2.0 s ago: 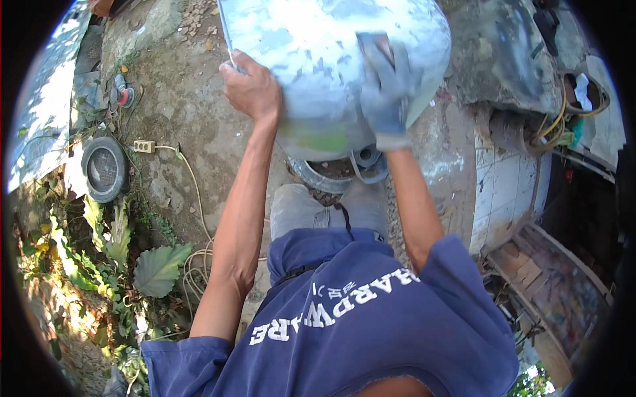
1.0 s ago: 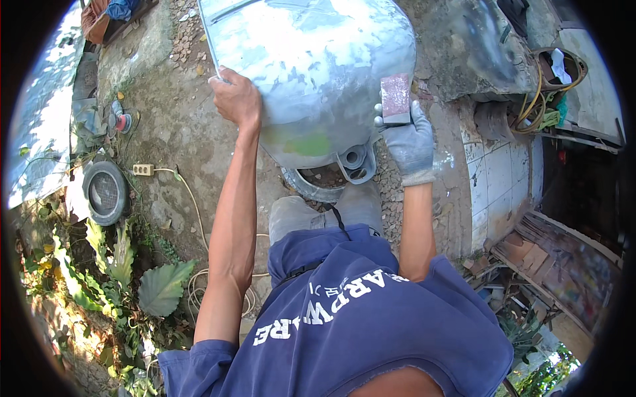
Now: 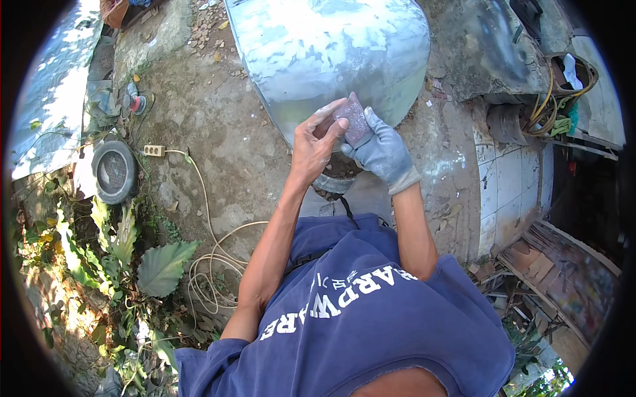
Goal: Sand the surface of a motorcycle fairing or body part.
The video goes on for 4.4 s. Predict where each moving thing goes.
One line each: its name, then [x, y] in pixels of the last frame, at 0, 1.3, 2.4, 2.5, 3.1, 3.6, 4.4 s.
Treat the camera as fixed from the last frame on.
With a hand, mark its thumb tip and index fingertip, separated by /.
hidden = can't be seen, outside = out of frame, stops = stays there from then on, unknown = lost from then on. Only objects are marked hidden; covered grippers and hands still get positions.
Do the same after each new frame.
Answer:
reddish sandpaper block: [353, 120] [355, 143] [358, 68] [361, 71] [355, 53] [351, 58] [352, 63]
left hand: [348, 122]/[343, 104] [352, 137]/[345, 121] [254, 20]/[232, 35] stops
right hand: [371, 111]/[350, 108] [369, 125]/[353, 122] [350, 72]/[355, 60] [350, 68]/[355, 57] [346, 51]/[350, 49] stops

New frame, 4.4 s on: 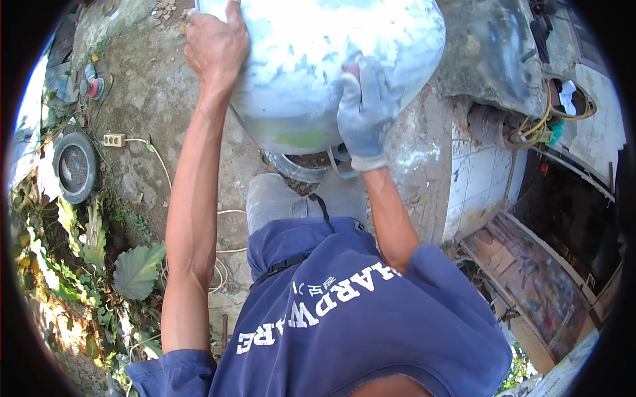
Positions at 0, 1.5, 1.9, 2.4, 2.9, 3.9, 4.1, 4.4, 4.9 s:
reddish sandpaper block: [355, 70] [350, 75] [349, 30] [321, 66] [306, 17] [335, 49] [343, 84] [342, 84] [329, 32]
left hand: outside/[200, 13] outside/[199, 17] outside/[204, 16] outside/[201, 13] [263, 0]/outside [291, 69]/[279, 20] [291, 67]/[280, 21] [292, 68]/[280, 22] [286, 59]/[277, 20]
right hand: [344, 55]/[352, 50] [341, 65]/[351, 56] [341, 38]/[348, 33] [312, 60]/[316, 53] [297, 42]/[301, 28] [320, 56]/[320, 47] [322, 81]/[322, 74] [321, 82]/[321, 74] [317, 46]/[319, 40]

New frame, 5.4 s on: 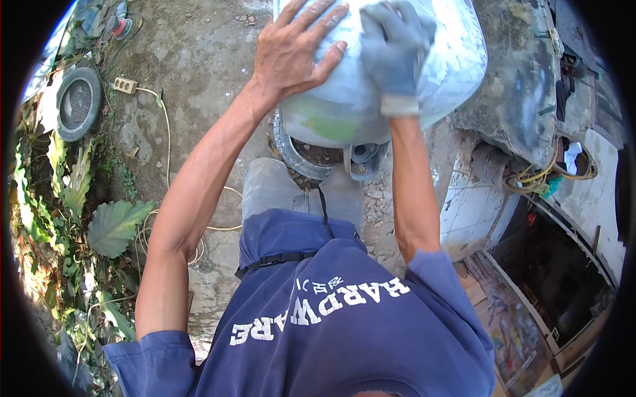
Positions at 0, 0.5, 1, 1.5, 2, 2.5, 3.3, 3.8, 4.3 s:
reddish sandpaper block: [383, 17] [383, 76] [386, 17] [374, 67] [390, 14] [370, 73] [413, 24] [463, 35] [462, 54]
left hand: [334, 46]/[336, 8] [333, 48]/[337, 9] [333, 49]/[339, 11] [329, 46]/[333, 9] [328, 43]/[337, 10] [322, 44]/[330, 10] [290, 13]/[259, 10] outside/[253, 15] [273, 19]/[253, 37]
right hand: [364, 29]/[367, 23] [362, 62]/[367, 57] [370, 34]/[370, 27] [360, 62]/[361, 59] [365, 28]/[369, 20] [357, 66]/[356, 57] [407, 17]/[408, 14] [466, 31]/[467, 26] [460, 49]/[465, 45]

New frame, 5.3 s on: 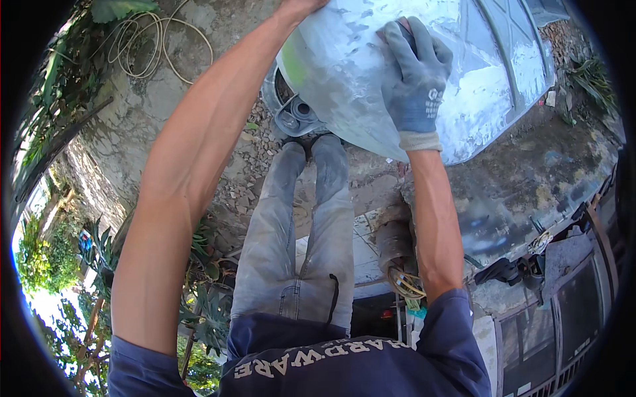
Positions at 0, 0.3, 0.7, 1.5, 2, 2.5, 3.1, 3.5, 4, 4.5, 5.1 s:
reddish sandpaper block: [397, 35] [398, 58] [379, 11] [388, 10] [393, 82] [387, 59] [372, 28] [361, 17] [379, 57] [378, 45] [351, 39]
left hand: outside outside outside outside outside outside outside outside outside outside [351, 132]/[358, 150]
right hand: [390, 57]/[389, 37] [395, 70]/[388, 50] [383, 33]/[378, 18] [388, 28]/[385, 19] [386, 85]/[382, 75] [381, 64]/[372, 50] [380, 48]/[369, 31] [368, 31]/[357, 15] [390, 71]/[374, 52] [386, 60]/[367, 40] [364, 59]/[344, 38]

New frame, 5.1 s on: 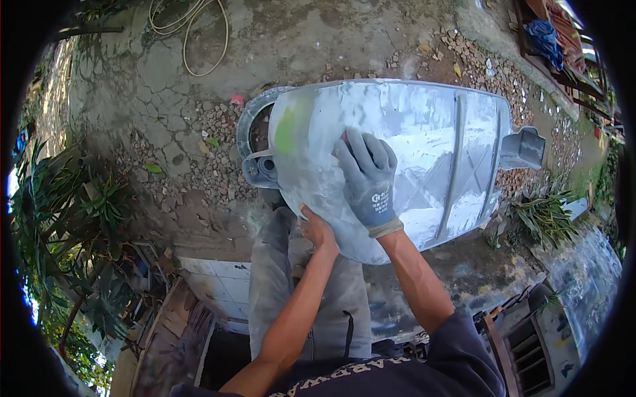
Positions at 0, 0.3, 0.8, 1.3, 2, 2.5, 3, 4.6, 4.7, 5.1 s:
reddish sandpaper block: [349, 145] [360, 177] [355, 151] [348, 126] [349, 139] [381, 119] [387, 179] [410, 169] [414, 166] [425, 144]
left hand: [303, 202]/[300, 214] [301, 208]/[303, 221] [307, 198]/[306, 216] [303, 197]/[301, 216] [298, 198]/[301, 213] [299, 194]/[302, 208] [297, 198]/[297, 213] [401, 66]/[368, 67] stops
right hand: [348, 164]/[344, 143] [360, 184]/[353, 167] [357, 176]/[350, 156] [347, 155]/[342, 134] [352, 166]/[343, 149] [384, 141]/[380, 118] [389, 185]/[392, 162] [411, 165]/[423, 154] [410, 169]/[422, 157] [413, 155]/[421, 143]

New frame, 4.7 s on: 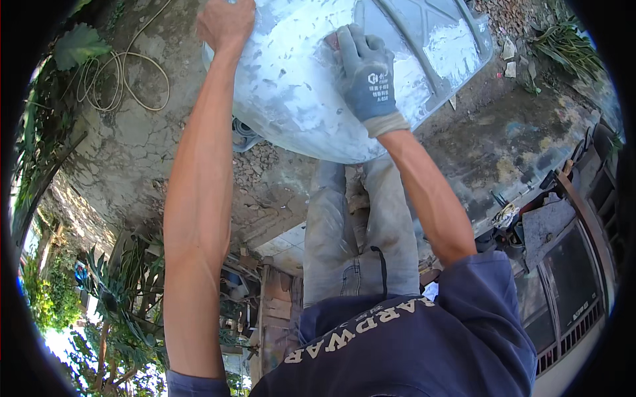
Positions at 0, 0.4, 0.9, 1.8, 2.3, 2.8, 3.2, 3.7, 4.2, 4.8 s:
reddish sandpaper block: [338, 40] [339, 14] [335, 39] [317, 18] outside [312, 20] [310, 17] outside [298, 26] [325, 5]
left hand: outside/[230, 4] outside/[232, 2] outside/[226, 8] outside/[229, 3] outside/[232, 7] outside/[230, 14] outside/[229, 18] outside/[232, 11] outside/[226, 11] outside
right hand: [336, 46]/[336, 26] [336, 31]/[335, 16] [338, 48]/[340, 36] [318, 29]/[315, 9] [326, 6]/outside [309, 37]/[298, 28] [311, 39]/[298, 29] [296, 12]/[284, 6] [293, 40]/[285, 30] [310, 5]/[310, 4]

